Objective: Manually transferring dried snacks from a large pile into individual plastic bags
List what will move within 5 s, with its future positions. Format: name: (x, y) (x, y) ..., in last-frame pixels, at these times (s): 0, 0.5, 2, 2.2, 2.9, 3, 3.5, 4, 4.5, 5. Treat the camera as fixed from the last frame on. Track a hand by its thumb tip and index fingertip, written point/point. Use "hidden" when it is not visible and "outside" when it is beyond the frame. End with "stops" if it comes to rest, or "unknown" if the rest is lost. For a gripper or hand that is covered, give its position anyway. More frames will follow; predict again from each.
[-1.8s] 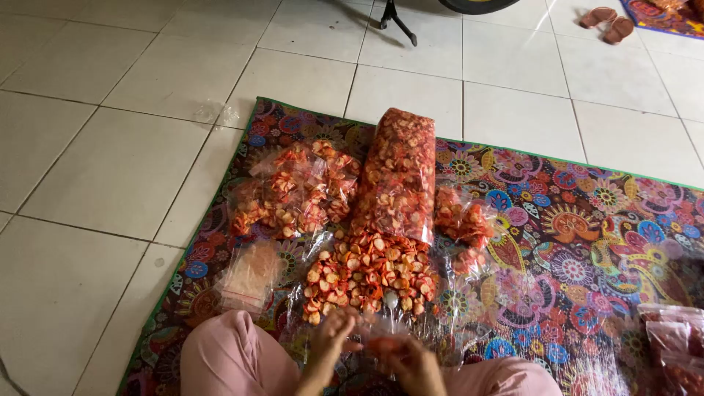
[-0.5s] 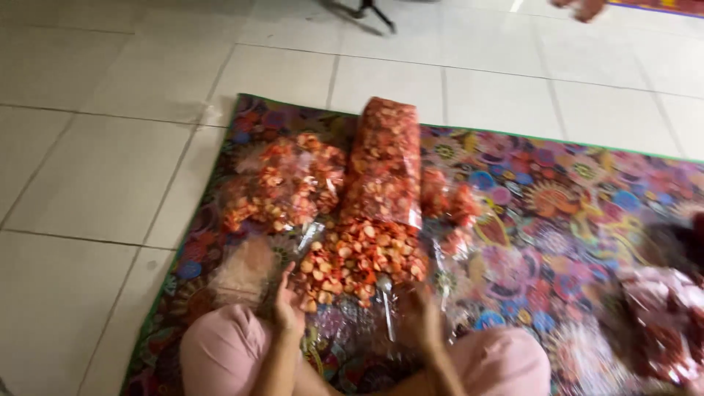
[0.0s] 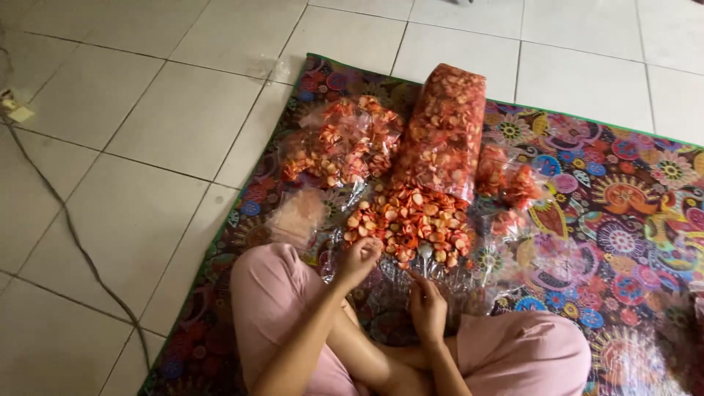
small clear zip bag: hidden hidden (323, 213) (390, 237) (410, 269) (412, 268) (411, 276) (416, 281) stops
left hand: (377, 248)/(378, 243) (298, 232)/(278, 225) (347, 231)/(345, 233) (390, 257)/(382, 244) (413, 263)/(413, 268) (413, 265)/(411, 266) (417, 273)/(409, 273) (422, 283)/(414, 283) (414, 277)/(413, 271) (408, 276)/(413, 260)
right hand: (414, 285)/(411, 271) (419, 288)/(419, 278) (414, 280)/(418, 267) (405, 282)/(413, 258) (423, 279)/(425, 263) (420, 281)/(423, 266) (414, 284)/(416, 272) (419, 285)/(419, 273) (422, 281)/(421, 270) (421, 286)/(424, 279)

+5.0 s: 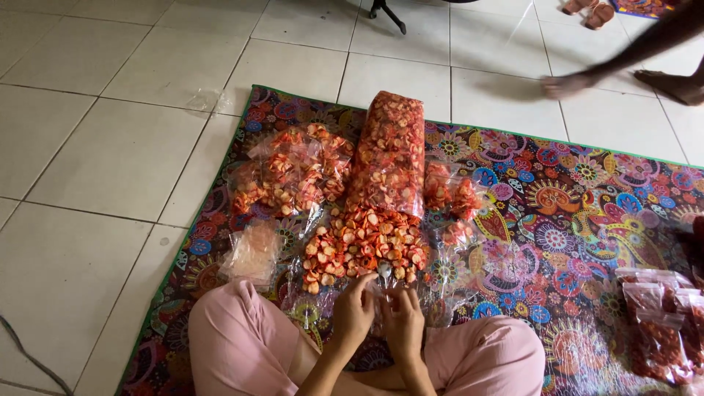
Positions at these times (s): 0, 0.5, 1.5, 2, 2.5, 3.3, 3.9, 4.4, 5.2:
small clear zip bag: (380, 293) (366, 285) (360, 267) (347, 270) (353, 276) (348, 270) (327, 271) (321, 276) (323, 278)
metal spoon: (385, 275) (385, 275) (385, 275) (385, 275) (385, 275) (385, 275) (385, 275) (388, 266) (419, 253)
left hand: (370, 291)/(374, 275) (362, 282)/(363, 265) (360, 275)/(356, 257) (365, 272)/(352, 255) (348, 258)/(357, 251) (363, 270)/(357, 255) (320, 267)/(333, 255) (311, 266)/(324, 258) (310, 264)/(324, 254)
right hand: (384, 299)/(386, 292) (375, 305)/(372, 291) (373, 312)/(369, 281) (367, 317)/(360, 292) (366, 312)/(362, 290) (365, 316)/(358, 294) (389, 307)/(386, 300) (407, 278)/(403, 279) (447, 262)/(449, 253)

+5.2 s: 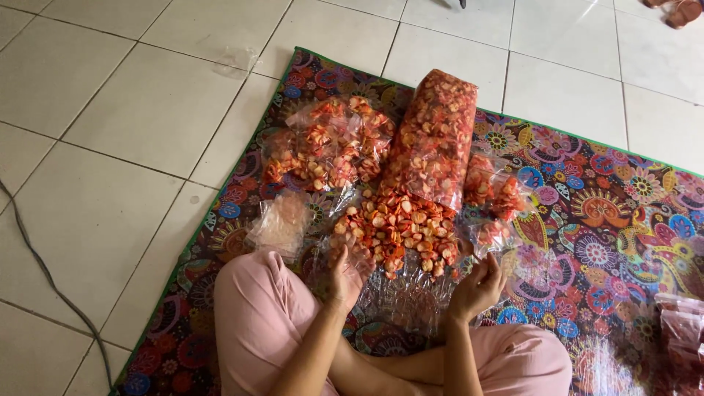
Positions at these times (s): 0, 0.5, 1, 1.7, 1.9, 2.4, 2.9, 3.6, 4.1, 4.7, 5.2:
small clear zip bag: (352, 260) (353, 260) (363, 254) (396, 248) (395, 250) (376, 254) (379, 252) (386, 251) (395, 246) (400, 248) (401, 249)
metal spoon: (468, 253) (442, 253) (444, 247) (427, 254) (419, 259) (455, 248) (451, 243) (448, 250) (446, 251) (413, 268) (414, 273)
left hand: (341, 244)/(356, 236) (342, 244)/(355, 236) (353, 237)/(365, 236) (370, 222)/(388, 237) (379, 228)/(395, 234) (348, 235)/(381, 240) (357, 229)/(380, 240) (368, 226)/(381, 238) (375, 227)/(390, 236) (390, 228)/(403, 239) (393, 230)/(402, 238)
right hand: (486, 263)/(490, 255) (459, 264)/(461, 254) (456, 254)/(459, 244) (456, 258)/(451, 245) (431, 269)/(423, 261) (476, 269)/(474, 257) (462, 253)/(461, 245) (466, 260)/(464, 250) (487, 264)/(481, 252) (420, 287)/(414, 278) (422, 290)/(417, 280)

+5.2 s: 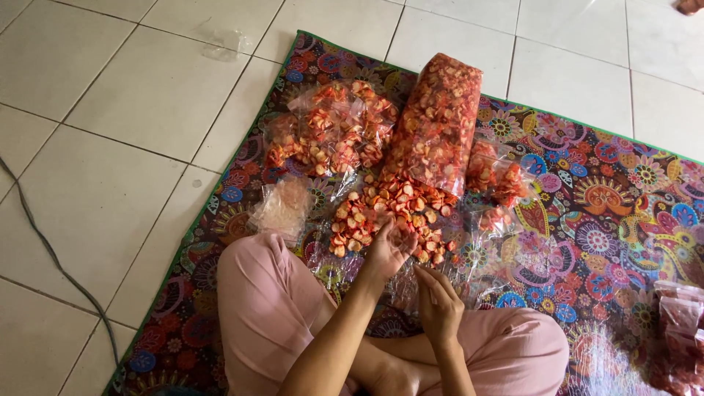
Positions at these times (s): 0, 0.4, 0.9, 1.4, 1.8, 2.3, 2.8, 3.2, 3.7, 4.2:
small clear zip bag: (400, 238) (397, 237) (373, 233) (369, 231) (374, 231) (375, 232) (391, 230) (397, 235) (394, 239) (372, 233)
metal spoon: (412, 260) (412, 266) (451, 246) (431, 244) (431, 240) (436, 241) (436, 242) (421, 239) (417, 258) (413, 277)
left hand: (392, 218)/(401, 227) (399, 223)/(401, 226) (374, 218)/(377, 219) (363, 211)/(368, 223) (361, 207)/(368, 217) (353, 207)/(365, 220) (367, 210)/(386, 221) (376, 213)/(394, 223) (388, 217)/(396, 227) (354, 211)/(371, 222)
right hand: (420, 278)/(415, 268) (421, 284)/(418, 274) (461, 257)/(462, 249) (447, 247)/(448, 239) (445, 246)/(446, 237) (456, 247)/(456, 238) (471, 253)/(468, 241) (441, 258)/(435, 247) (435, 274)/(429, 265) (440, 273)/(436, 269)

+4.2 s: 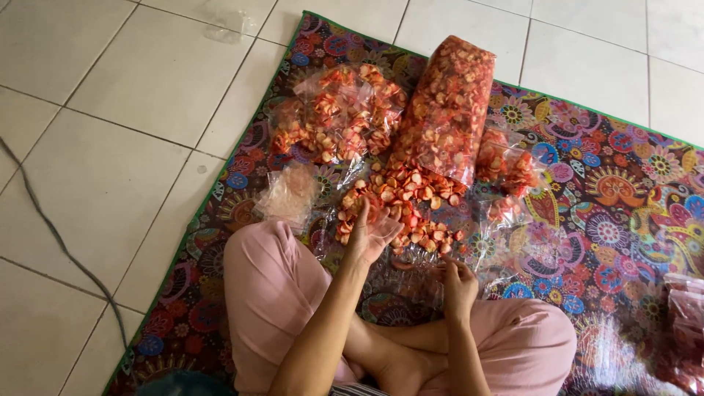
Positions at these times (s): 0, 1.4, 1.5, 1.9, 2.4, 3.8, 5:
small clear zip bag: (381, 220) (368, 218) (368, 218) (372, 221) (393, 227) (377, 220) (407, 265)
metal spoon: (421, 265) (418, 240) (417, 240) (433, 242) (419, 232) (409, 272) (409, 272)
left hand: (362, 197)/(379, 209) (344, 203)/(369, 213) (342, 203)/(368, 213) (345, 201)/(369, 211) (366, 208)/(385, 217) (392, 223)/(388, 217) (422, 259)/(416, 249)
right hand: (449, 261)/(444, 257) (433, 244)/(435, 241) (435, 245)/(436, 242) (459, 253)/(458, 243) (449, 239)/(444, 230) (410, 268)/(413, 259) (418, 243)/(419, 234)

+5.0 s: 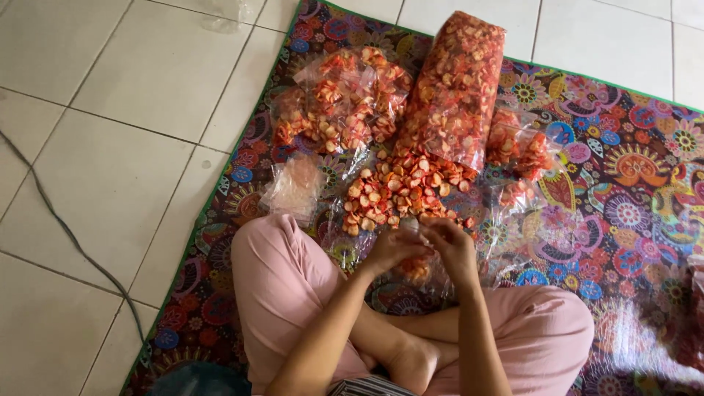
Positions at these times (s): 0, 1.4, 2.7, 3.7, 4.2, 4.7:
small clear zip bag: (415, 255) (429, 229) (434, 232) (434, 239) (431, 226) (428, 226)
left hand: (430, 250)/(424, 239) (429, 218)/(427, 215) (430, 213)/(433, 213) (435, 229)/(433, 228) (417, 212)/(416, 212) (413, 211)/(412, 213)
right hand: (426, 232)/(427, 223) (450, 218)/(449, 218) (440, 226)/(438, 228) (432, 234)/(431, 233) (449, 227)/(448, 227) (447, 224)/(445, 225)

